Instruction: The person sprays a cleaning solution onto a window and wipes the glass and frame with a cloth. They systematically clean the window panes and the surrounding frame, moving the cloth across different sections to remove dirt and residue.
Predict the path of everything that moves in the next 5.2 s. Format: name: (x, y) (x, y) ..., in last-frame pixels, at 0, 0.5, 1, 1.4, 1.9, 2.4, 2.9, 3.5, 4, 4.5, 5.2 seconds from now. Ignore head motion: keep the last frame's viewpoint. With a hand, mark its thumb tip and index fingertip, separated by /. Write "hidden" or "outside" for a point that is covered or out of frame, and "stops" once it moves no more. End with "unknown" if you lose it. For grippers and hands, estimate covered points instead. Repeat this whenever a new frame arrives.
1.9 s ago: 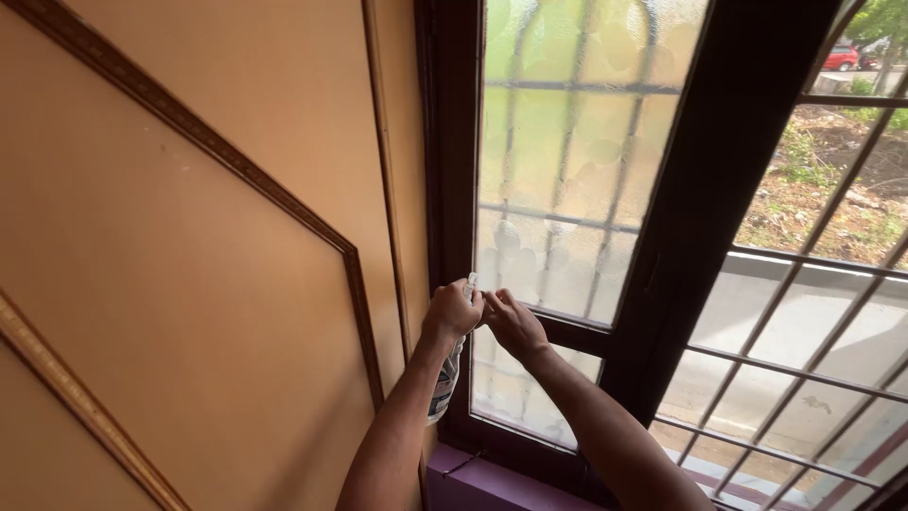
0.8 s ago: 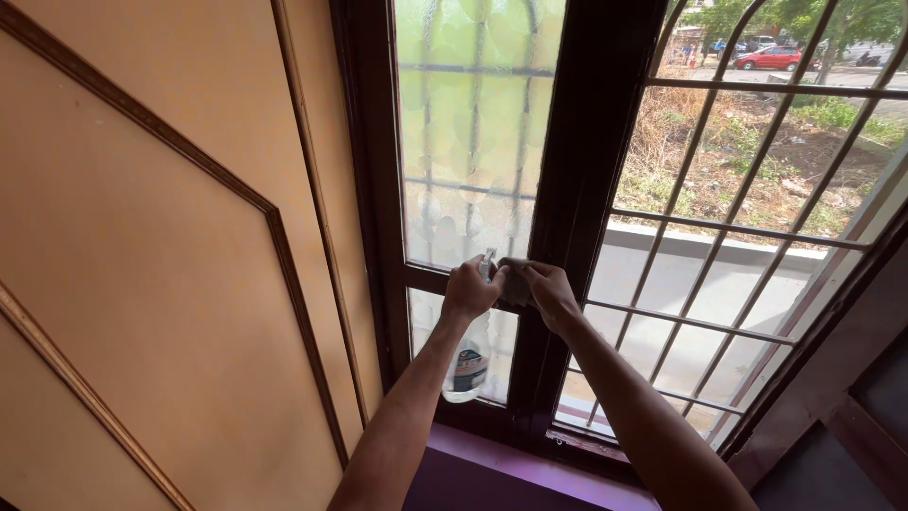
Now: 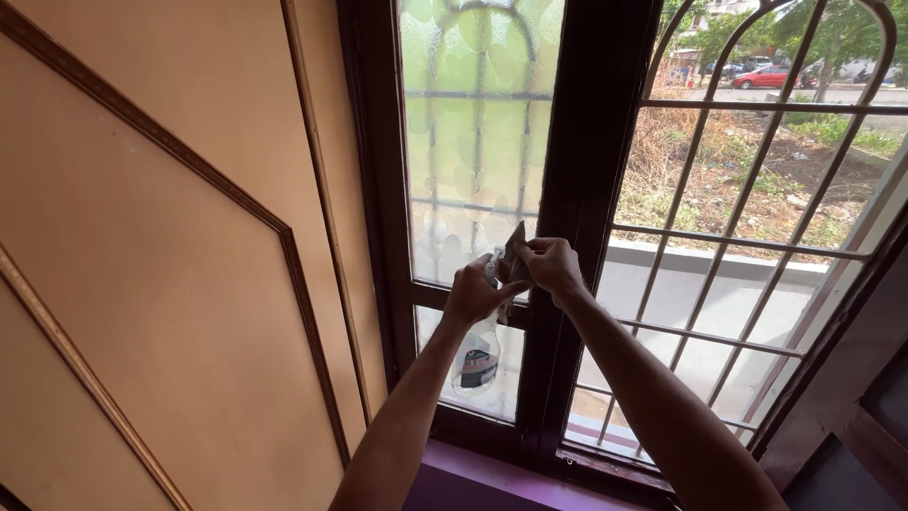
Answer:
clear spray bottle: (481, 335) (469, 335) (447, 355) (446, 353) (424, 351) (414, 348) (425, 332) (381, 283) (368, 275) (369, 258) (415, 269)
small grey-brown cloth: (512, 258) (502, 277) (493, 292) (487, 287) (483, 280) (463, 282) (462, 279) (484, 164) (437, 203) (411, 192) (497, 188)
left hand: (527, 287)/(505, 275) (480, 256)/(484, 264) (467, 279)/(457, 263) (460, 276)/(453, 262) (461, 284)/(459, 282) (436, 261)/(436, 270) (455, 237)/(443, 232) (407, 201)/(398, 187) (394, 200)/(393, 202) (388, 183)/(388, 188) (440, 196)/(441, 205)
right hand: (518, 246)/(521, 250) (511, 242)/(511, 257) (499, 255)/(511, 250) (492, 254)/(494, 241) (491, 251)/(497, 246) (475, 260)/(479, 257) (474, 238)/(461, 261) (491, 170)/(488, 169) (442, 208)/(430, 198) (403, 205)/(401, 197) (496, 193)/(501, 193)

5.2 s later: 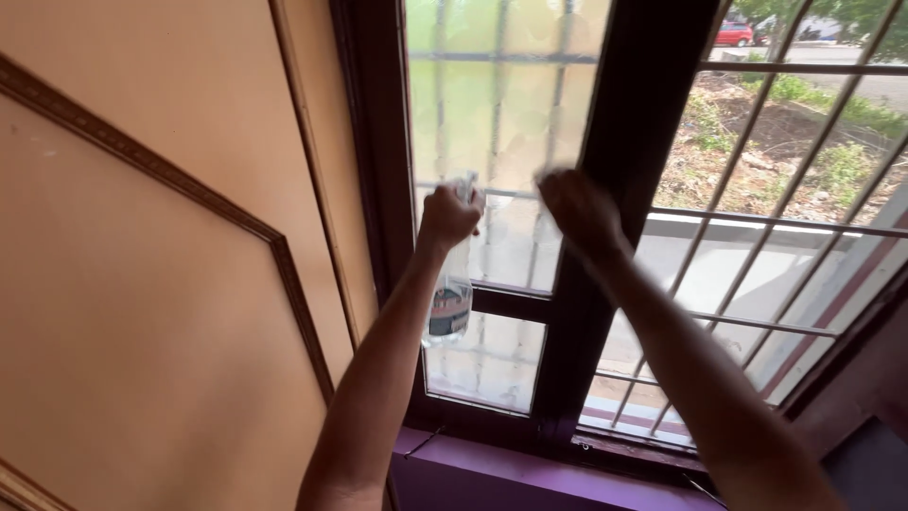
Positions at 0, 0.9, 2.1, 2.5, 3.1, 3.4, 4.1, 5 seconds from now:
clear spray bottle: (453, 278) (443, 193) (369, 160) (392, 283) (407, 343) (447, 334) (469, 320) (386, 299)
small grey-brown cloth: (549, 179) (567, 64) (434, 42) (443, 212) (452, 249) (468, 249) (501, 242) (399, 182)
left hand: (479, 190)/(478, 200) (485, 92)/(481, 103) (389, 39)/(389, 46) (409, 181)/(406, 181) (424, 259)/(419, 269) (468, 240)/(455, 250) (483, 216)/(479, 226) (398, 211)/(391, 222)
right hand: (547, 185)/(554, 185) (571, 83)/(565, 63) (415, 79)/(403, 50) (432, 236)/(422, 219) (456, 245)/(452, 242) (470, 231)/(456, 240) (497, 220)/(488, 227) (403, 178)/(401, 172)

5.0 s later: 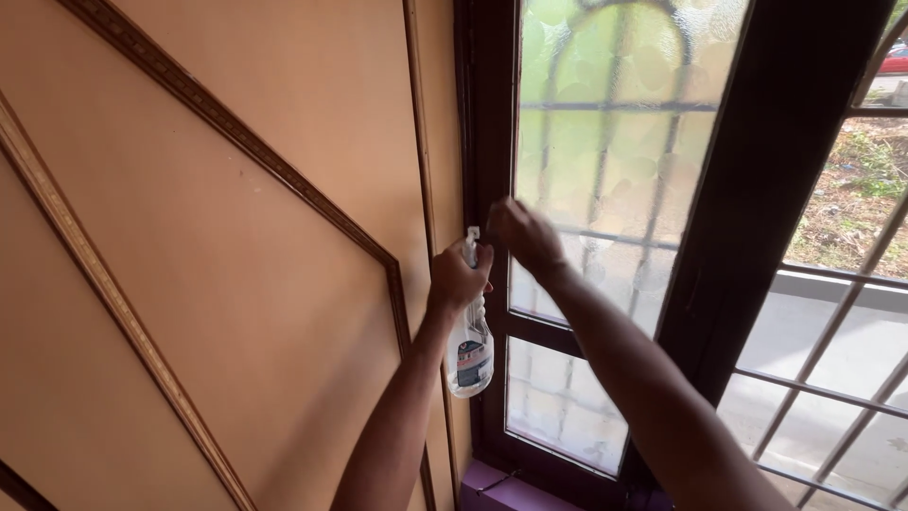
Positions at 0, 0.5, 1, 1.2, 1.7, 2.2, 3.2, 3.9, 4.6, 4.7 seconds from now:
clear spray bottle: (470, 326) (472, 321) (501, 334) (503, 346) (524, 294) (537, 259) (518, 135) (482, 188) (506, 292) (497, 302)
small grey-brown cloth: (497, 221) (518, 255) (550, 287) (567, 302) (610, 243) (677, 154) outside (550, 65) (596, 191) (568, 202)
left hand: (492, 248)/(484, 257) (498, 243)/(494, 251) (532, 257)/(529, 264) (540, 273)/(535, 280) (563, 219)/(558, 213) (589, 189)/(582, 196) (570, 26)/(563, 45) (523, 87)/(521, 103) (549, 203)/(544, 210) (534, 216)/(529, 223)
right hand: (501, 218)/(500, 212) (521, 262)/(515, 255) (559, 292)/(560, 286) (574, 312)/(576, 308) (615, 251)/(614, 239) (681, 173)/(674, 152) outside (547, 95)/(528, 71) (593, 213)/(578, 185) (564, 226)/(549, 200)

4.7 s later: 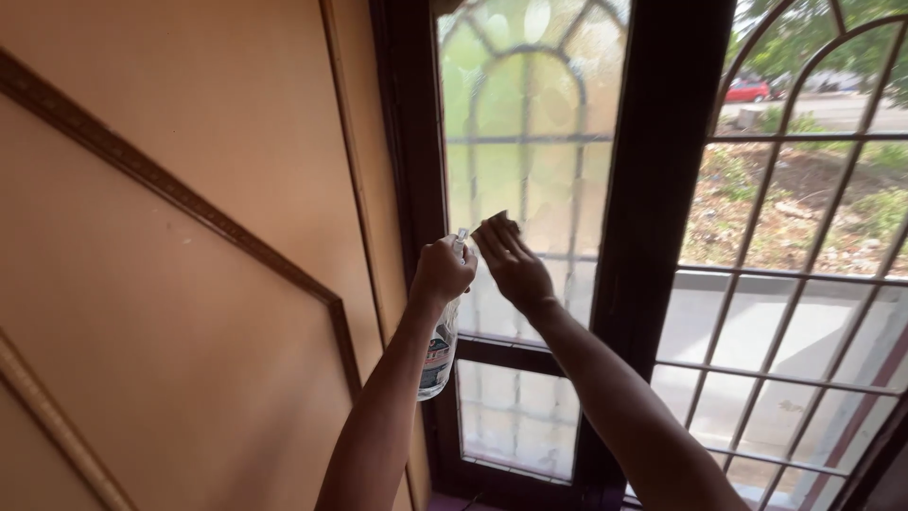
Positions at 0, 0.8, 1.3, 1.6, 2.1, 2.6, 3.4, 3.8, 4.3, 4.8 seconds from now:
clear spray bottle: (444, 329) (483, 392) (560, 376) (562, 383) (581, 367) (594, 363) (596, 382) (590, 362) (579, 381) (537, 418)
small grey-brown cloth: (497, 229) (555, 298) (626, 280) (631, 285) (652, 270) (664, 276) (645, 311) (649, 276) (632, 311) (597, 351)
left hand: (468, 244)/(465, 251) (506, 310)/(500, 312) (590, 297)/(580, 296) (596, 310)/(584, 304) (626, 302)/(612, 299) (637, 297)/(631, 300) (647, 316)/(637, 311) (635, 291)/(630, 299) (623, 314)/(617, 311) (571, 350)/(567, 355)
right hand: (496, 251)/(480, 229) (555, 318)/(549, 306) (635, 282)/(622, 270) (639, 294)/(629, 274) (658, 279)/(654, 267) (670, 280)/(667, 269) (651, 316)/(640, 310) (656, 274)/(649, 275) (637, 325)/(636, 315) (603, 360)/(600, 349)

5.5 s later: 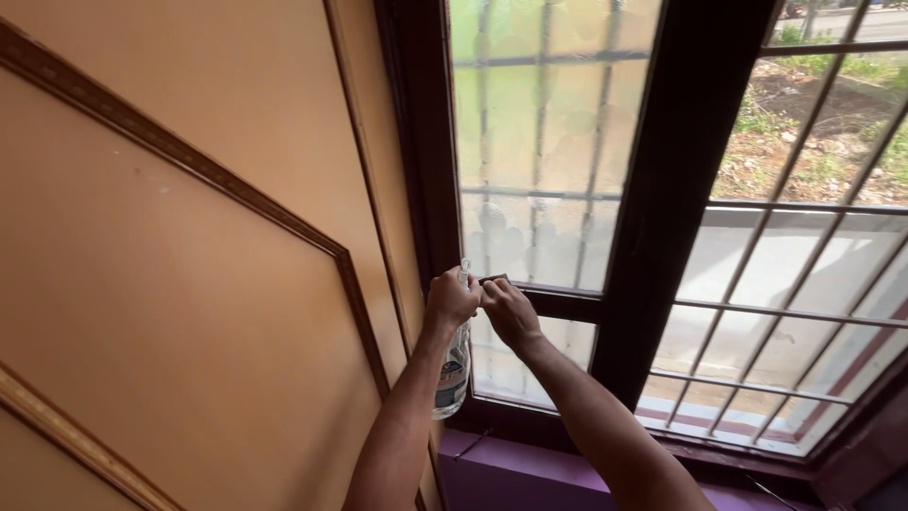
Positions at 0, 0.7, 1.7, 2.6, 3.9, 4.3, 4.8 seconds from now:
clear spray bottle: (457, 352) (503, 361) (551, 355) (535, 376) (708, 383) (732, 381) (751, 383)
small grey-brown cloth: (494, 284) (550, 299) (634, 256) (598, 311) (846, 336) (825, 313) (822, 313)
left hand: (473, 275)/(470, 283) (530, 285)/(523, 287) (595, 295)/(591, 297) (577, 319)/(572, 309) (774, 343)/(766, 316) (789, 332)/(778, 307) (795, 332)/(778, 303)
right hand: (491, 300)/(484, 294) (556, 305)/(552, 302) (632, 263)/(634, 249) (614, 316)/(605, 303) (859, 348)/(850, 328) (838, 314)/(821, 307) (840, 315)/(815, 305)

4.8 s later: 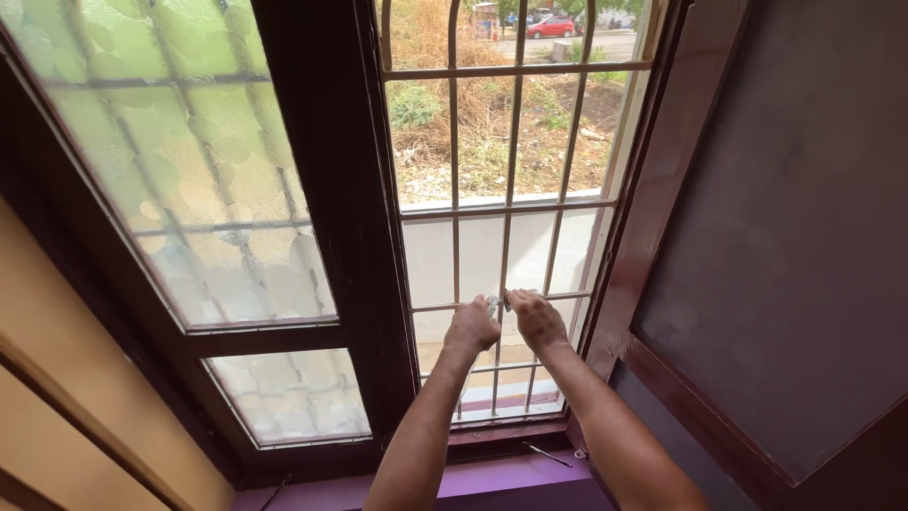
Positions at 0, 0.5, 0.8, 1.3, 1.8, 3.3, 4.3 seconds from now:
clear spray bottle: (465, 376) (464, 374) (453, 376) (400, 392) (401, 395) (462, 382) (432, 386)
small grey-brown cloth: (512, 298) (518, 297) (522, 297) (462, 311) (457, 310) (573, 295) (523, 300)
left hand: (489, 322)/(480, 297) (487, 324)/(481, 298) (480, 326)/(470, 296) (429, 330)/(424, 315) (437, 331)/(433, 324) (511, 327)/(508, 295) (481, 326)/(480, 301)
right hand: (522, 297)/(508, 291) (522, 301)/(511, 292) (524, 308)/(513, 291) (462, 319)/(453, 307) (457, 323)/(449, 311) (573, 297)/(567, 287) (525, 301)/(520, 296)

